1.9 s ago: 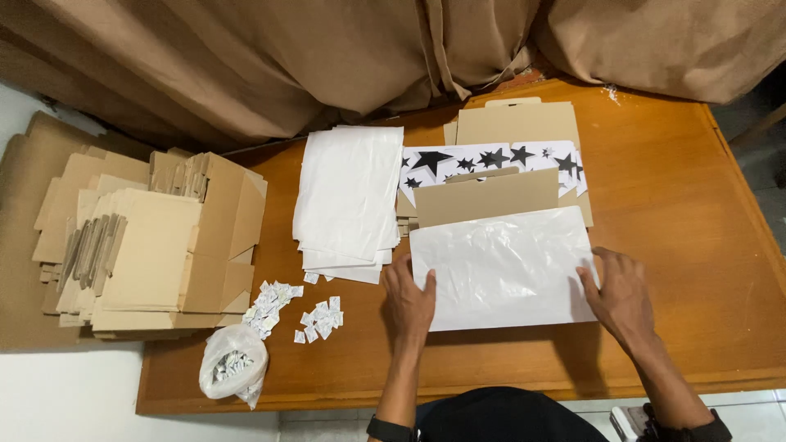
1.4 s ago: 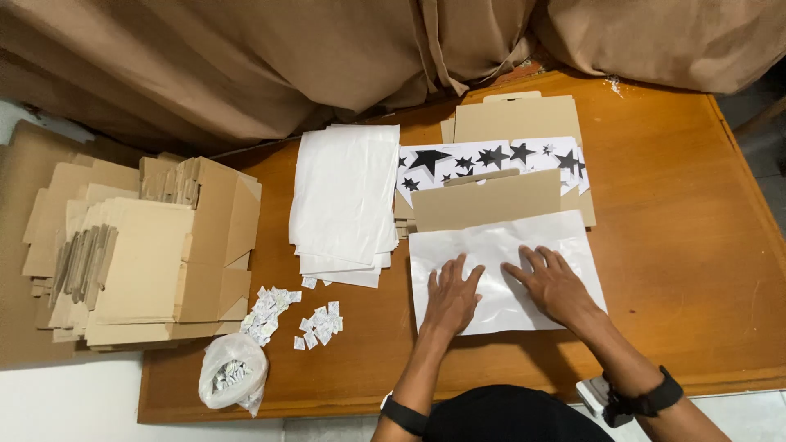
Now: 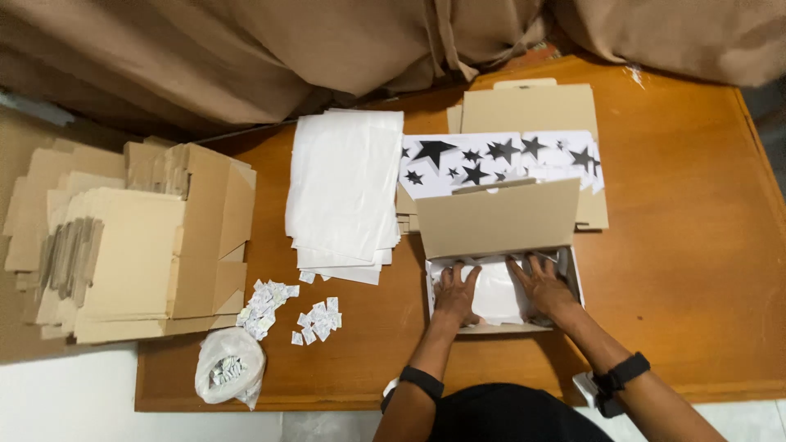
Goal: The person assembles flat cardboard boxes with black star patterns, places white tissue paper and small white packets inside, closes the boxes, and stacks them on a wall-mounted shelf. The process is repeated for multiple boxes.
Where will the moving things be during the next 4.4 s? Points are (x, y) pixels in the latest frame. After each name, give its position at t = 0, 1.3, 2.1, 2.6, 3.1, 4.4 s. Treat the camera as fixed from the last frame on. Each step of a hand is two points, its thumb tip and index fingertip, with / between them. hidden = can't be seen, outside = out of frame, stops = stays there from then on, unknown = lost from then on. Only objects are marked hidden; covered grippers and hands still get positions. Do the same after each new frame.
white cardboard box with black stars: (502, 268) (502, 268) (502, 268) (502, 268) (502, 268) (471, 275)
white tissue paper sheet: (499, 291) (467, 307) stops
small white packet: hidden hidden (314, 314) (322, 312) (331, 330) (478, 320)
left hand: (479, 325)/(478, 267) (348, 349)/(339, 338) (352, 307)/(344, 301) (348, 308)/(341, 302) (352, 313)/(349, 308) (422, 315)/(396, 282)
right hand: (527, 322)/(510, 258) (350, 349)/(348, 327) (334, 307)/(313, 293) (333, 301)/(327, 294) (348, 321)/(346, 310) (524, 304)/(548, 269)

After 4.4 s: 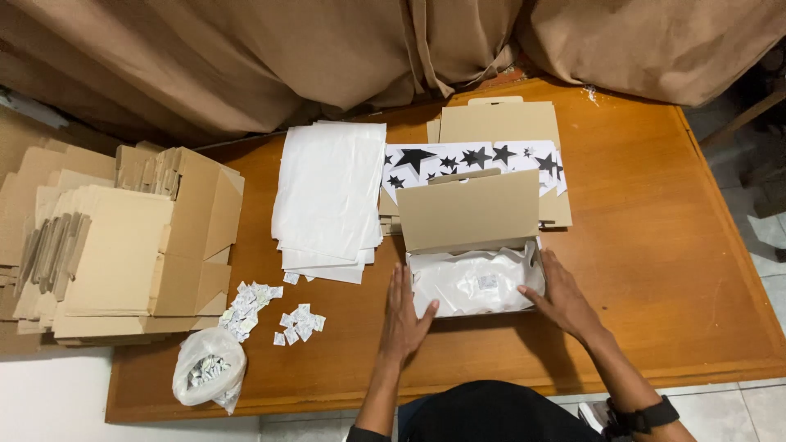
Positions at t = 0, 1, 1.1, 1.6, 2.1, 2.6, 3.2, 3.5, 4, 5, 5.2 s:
white cardboard box with black stars: (474, 262) (471, 270) (471, 269) (477, 269) (485, 284) (483, 284) (486, 281) stops
left hand: (432, 295)/(405, 268) (413, 275)/(393, 259) (402, 252)/(385, 241) (384, 245)/(395, 235) (418, 292)/(411, 279) (470, 339)/(459, 307) (464, 331)/(468, 310) (464, 329)/(469, 310) (463, 324)/(469, 312) (477, 325)/(478, 316) (478, 324)/(478, 317)
right hand: (525, 283)/(545, 250) (522, 271)/(546, 245) (524, 253)/(545, 230) (570, 220)/(547, 216) (551, 272)/(555, 264) (502, 328)/(505, 301) (500, 329)/(494, 309) (501, 327)/(493, 312) (506, 327)/(492, 316) stops

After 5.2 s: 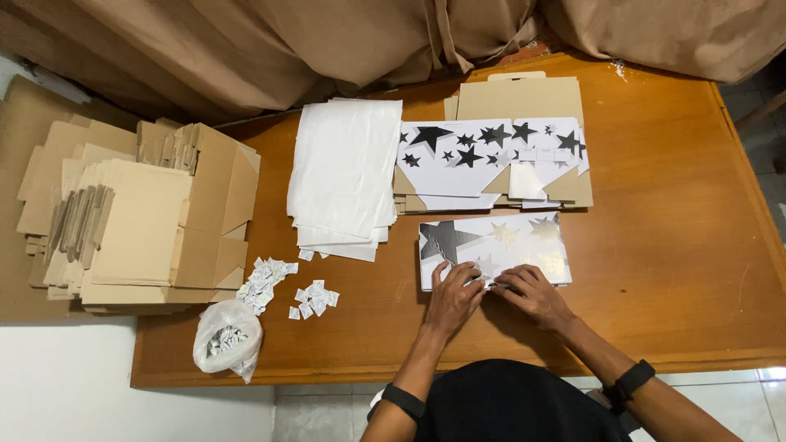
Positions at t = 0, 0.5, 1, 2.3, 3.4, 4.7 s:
white cardboard box with black stars: (494, 250) (493, 250) (493, 250) (492, 252) (487, 269) outside
left hand: (484, 292)/(484, 285) (482, 293)/(481, 279) (479, 293)/(481, 281) (478, 296)/(474, 285) (532, 330)/(506, 312) outside
right hand: (511, 299)/(494, 285) (505, 299)/(493, 285) (507, 301)/(494, 284) (506, 303)/(496, 290) (550, 242)/(556, 230) outside

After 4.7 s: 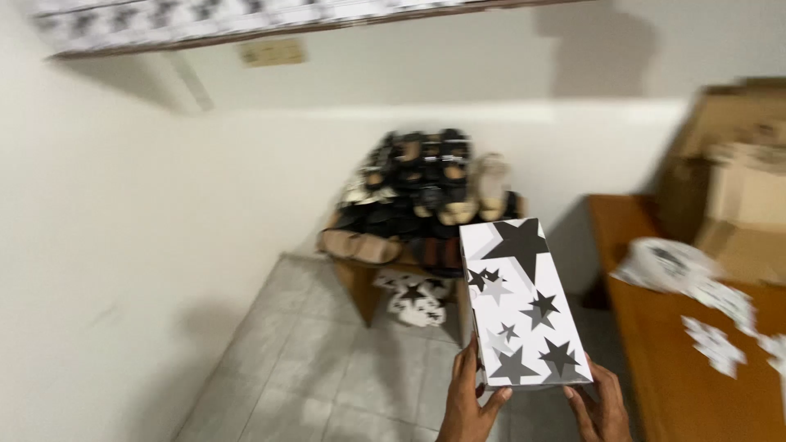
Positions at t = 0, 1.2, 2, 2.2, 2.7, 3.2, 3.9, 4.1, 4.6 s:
white cardboard box with black stars: (521, 303) (226, 115) outside outside outside outside outside outside outside
left hand: (516, 385)/(477, 333) (231, 192)/(186, 164) (120, 2)/outside outside outside outside outside outside outside
right hand: (572, 390)/(583, 363) (306, 177)/(308, 145) outside outside outside outside outside outside outside

